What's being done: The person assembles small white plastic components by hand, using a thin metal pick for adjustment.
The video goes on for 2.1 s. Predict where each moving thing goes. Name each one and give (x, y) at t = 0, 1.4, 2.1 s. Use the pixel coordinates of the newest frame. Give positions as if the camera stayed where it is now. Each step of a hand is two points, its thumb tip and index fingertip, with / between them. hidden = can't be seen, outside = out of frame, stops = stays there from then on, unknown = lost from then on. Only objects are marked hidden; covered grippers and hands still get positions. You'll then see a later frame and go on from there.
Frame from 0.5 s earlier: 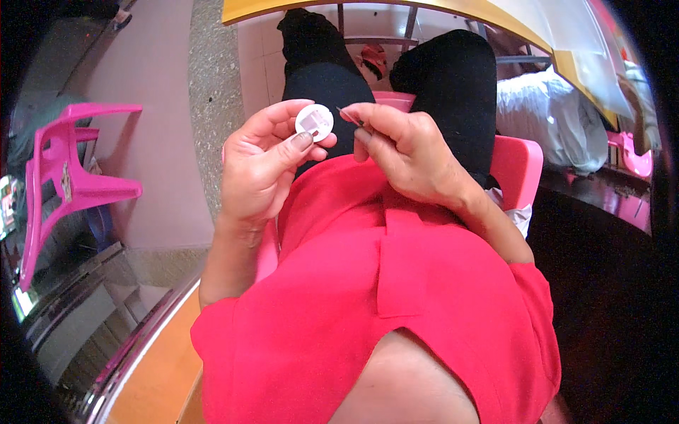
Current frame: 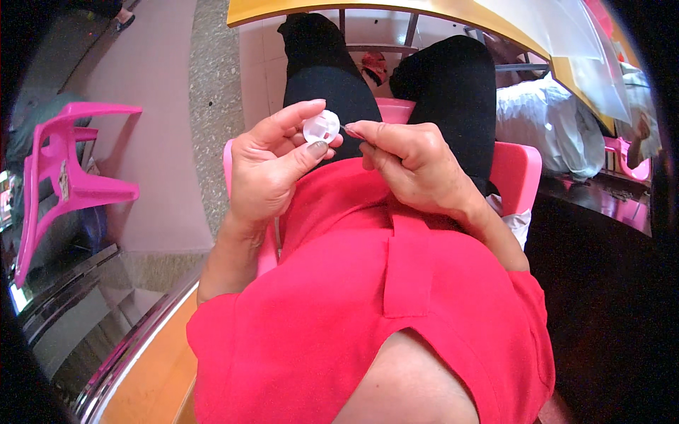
right hand: (370, 150)/(351, 127) (359, 148)/(341, 137) (372, 146)/(357, 128)

